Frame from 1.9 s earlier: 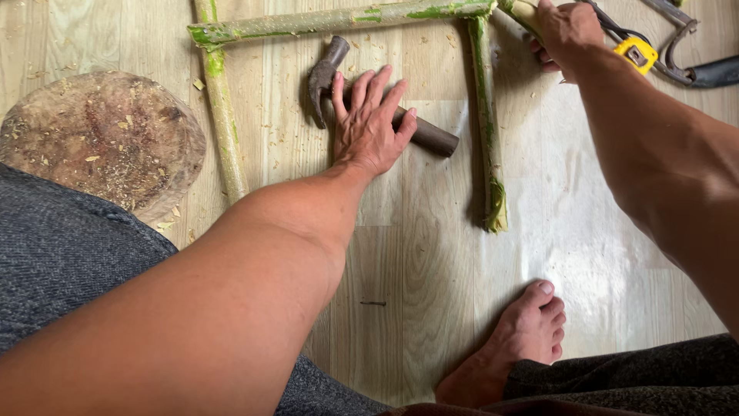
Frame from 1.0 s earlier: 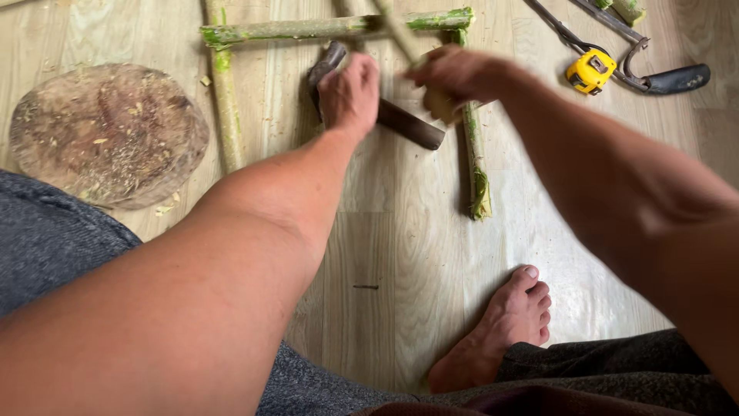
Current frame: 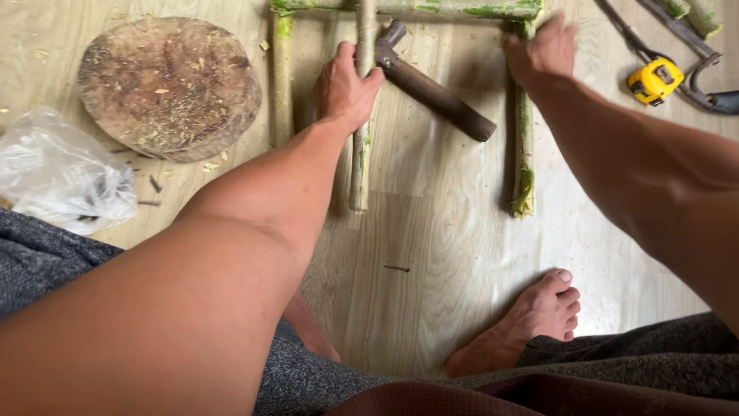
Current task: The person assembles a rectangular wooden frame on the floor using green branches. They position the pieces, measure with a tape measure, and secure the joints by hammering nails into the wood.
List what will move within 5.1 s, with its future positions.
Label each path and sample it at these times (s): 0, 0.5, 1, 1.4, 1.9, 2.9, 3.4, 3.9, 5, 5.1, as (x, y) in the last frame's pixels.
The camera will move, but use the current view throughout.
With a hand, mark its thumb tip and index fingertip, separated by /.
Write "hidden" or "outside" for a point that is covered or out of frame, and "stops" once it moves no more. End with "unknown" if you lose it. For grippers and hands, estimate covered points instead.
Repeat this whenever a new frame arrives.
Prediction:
long thin branch with a frayed bark end: (366, 52) (439, 38) (534, 48) (511, 44) (554, 70) (565, 33) (557, 32) (552, 25) (567, 20) (563, 22)
frame of joined green branches: (406, 6) (406, 6) (402, 8) (277, 19) (287, 13) (304, 27) stops
claw hammer: (425, 89) (425, 89) (425, 89) (425, 89) (425, 89) (425, 89) (425, 89) (425, 89) (406, 99) (405, 97)
left hand: (376, 73)/(358, 64) (439, 68)/(427, 62) (304, 90)/(271, 64) (285, 72)/(275, 29) (291, 72)/(274, 20) (460, 97)/(455, 78) (455, 92)/(450, 73) (454, 99)/(450, 74) (344, 78)/(312, 40) (336, 103)/(306, 48)
right hand: (520, 36)/(534, 32) outside/(478, 11) (531, 48)/(539, 44) (510, 46)/(523, 37) (533, 67)/(550, 62) (540, 44)/(561, 41) (535, 54)/(548, 38) (534, 42)/(549, 29) (518, 72)/(547, 49) (517, 73)/(546, 50)

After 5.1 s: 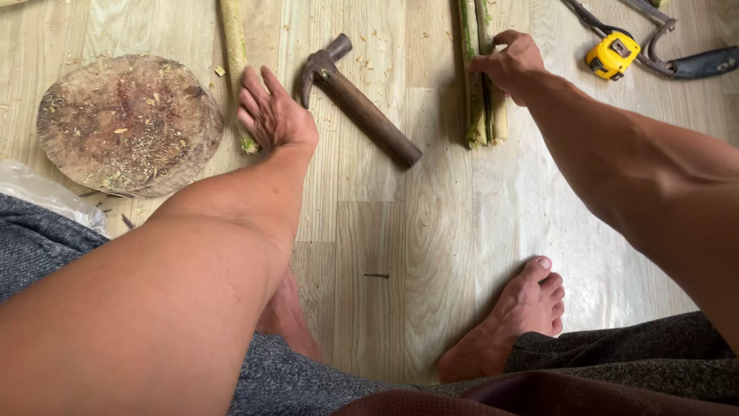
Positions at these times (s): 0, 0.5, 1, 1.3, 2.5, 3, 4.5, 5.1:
long thin branch with a frayed bark end: (485, 17) (489, 14) (496, 13) (427, 48) stops
short branch with ragged green ends: outside outside outside outside outside outside outside (546, 11)
left hand: (296, 115)/(260, 64) (264, 119)/(248, 77) (486, 68)/(465, 27) (484, 114)/(467, 61) (487, 158)/(454, 114) (494, 159)/(453, 116) (477, 159)/(457, 107) (474, 156)/(456, 103)
right hand: (471, 67)/(497, 42) (479, 65)/(501, 44) (497, 42)/(516, 33) (522, 95)/(529, 71) (510, 125)/(525, 98) (537, 112)/(549, 87) (516, 35)/(538, 6) (551, 49)/(552, 35)

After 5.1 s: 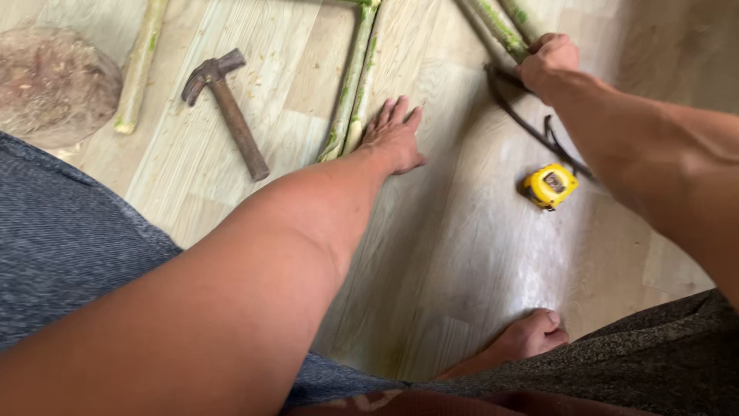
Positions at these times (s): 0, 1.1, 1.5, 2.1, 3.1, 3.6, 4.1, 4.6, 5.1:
short branch with ragged green ends: (499, 28) (479, 54) (521, 48) (470, 57) stops
short pale green branch: (520, 16) hidden hidden hidden (534, 37) (523, 29) (493, 48) (462, 68) (428, 89)
left hand: (423, 162)/(415, 107) (373, 107)/(373, 75) (377, 106)/(375, 81) (374, 104)/(371, 72) (356, 96)/(355, 73) (360, 97)/(354, 67) (361, 99)/(354, 65) (361, 92)/(353, 60) (344, 93)/(332, 71)
right hand: (523, 68)/(527, 54) (535, 55)/(553, 33) (567, 52)/(576, 28) (532, 46)/(551, 28) (560, 59)/(585, 33) (557, 45)/(576, 21) unknown

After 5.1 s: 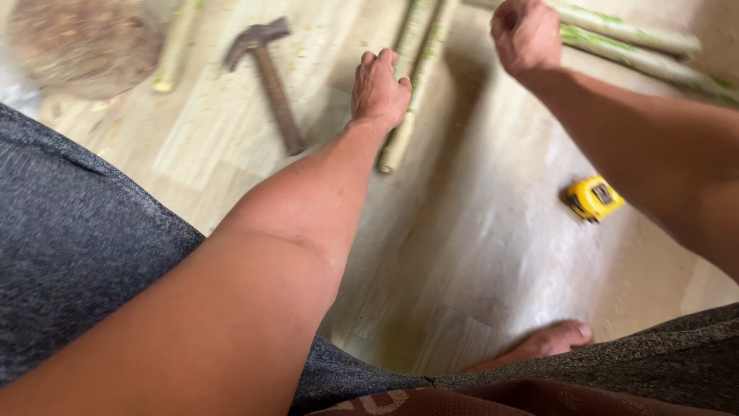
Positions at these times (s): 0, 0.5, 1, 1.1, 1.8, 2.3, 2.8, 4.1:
claw hammer: (274, 89) (274, 89) (274, 89) (274, 89) (274, 89) (303, 130) (337, 138) (538, 185)
small dark nail: hidden (37, 149) (37, 149) (37, 149) (41, 150) (154, 141) (280, 131) (495, 113)
left hand: (402, 82)/(393, 59) (236, 101)/(236, 101) (104, 140)/(99, 143) (89, 149)/(76, 157) (80, 160)/(69, 164) (206, 116)/(209, 116) (295, 120)/(295, 115) (490, 115)/(484, 108)
right hand: (502, 18)/(503, 18) (323, 88)/(320, 86) (172, 135)/(159, 111) (174, 149)/(157, 124) (182, 155)/(157, 134) (304, 124)/(318, 84) (323, 100)/(338, 98) (505, 156)/(526, 149)

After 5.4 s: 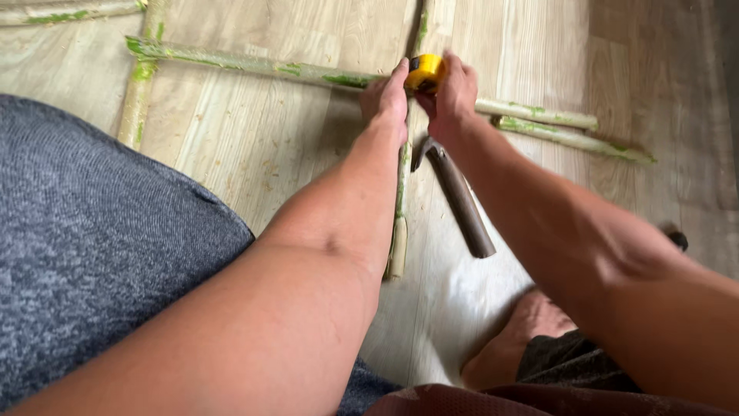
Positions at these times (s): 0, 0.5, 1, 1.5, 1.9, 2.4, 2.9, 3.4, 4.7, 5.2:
yellow tape measure: (425, 73) (377, 141) (358, 144) (350, 132) (350, 143) (358, 136) (424, 151) (413, 132) (444, 128) (438, 128)
left hand: (402, 69)/(402, 81) (364, 114)/(362, 122) (336, 116)/(340, 121) (322, 107)/(329, 119) (328, 113)/(334, 120) (339, 95)/(342, 111) (195, 60)/(222, 86) (292, 83)/(295, 85) (297, 74)/(307, 80) (303, 82)/(309, 86)
right hand: (448, 58)/(444, 72) (378, 107)/(369, 129) (336, 110)/(339, 124) (317, 103)/(338, 120) (334, 102)/(332, 124) (354, 98)/(351, 115) (400, 137)/(394, 140) (391, 117)/(399, 126) (411, 114)/(415, 126) (411, 122)/(420, 129)

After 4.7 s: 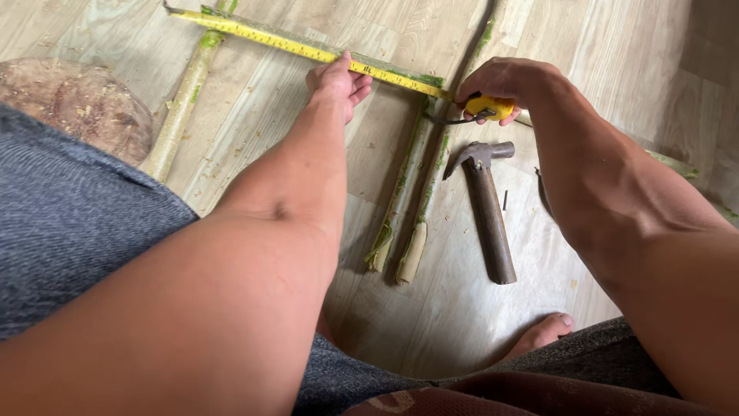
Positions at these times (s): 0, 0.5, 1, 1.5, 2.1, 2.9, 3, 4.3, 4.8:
yellow tape measure: (488, 107) (482, 109) (479, 119) (479, 112) (479, 111) (561, 120) (603, 130) (711, 176) (714, 189)
left hand: (345, 54)/(353, 62) (350, 62)/(354, 68) (350, 72)/(354, 76) (338, 68)/(340, 73) (335, 65)/(333, 71) (404, 43)/(414, 59) (415, 46)/(424, 60) (454, 104)/(456, 117) (434, 111)/(422, 104)
right hand: (455, 95)/(458, 108) (454, 105)/(462, 112) (453, 116)/(463, 118) (451, 99)/(459, 96) (451, 96)/(458, 98) (530, 106)/(528, 109) (569, 116)/(565, 117) (668, 166)/(669, 168) (668, 180)/(671, 178)

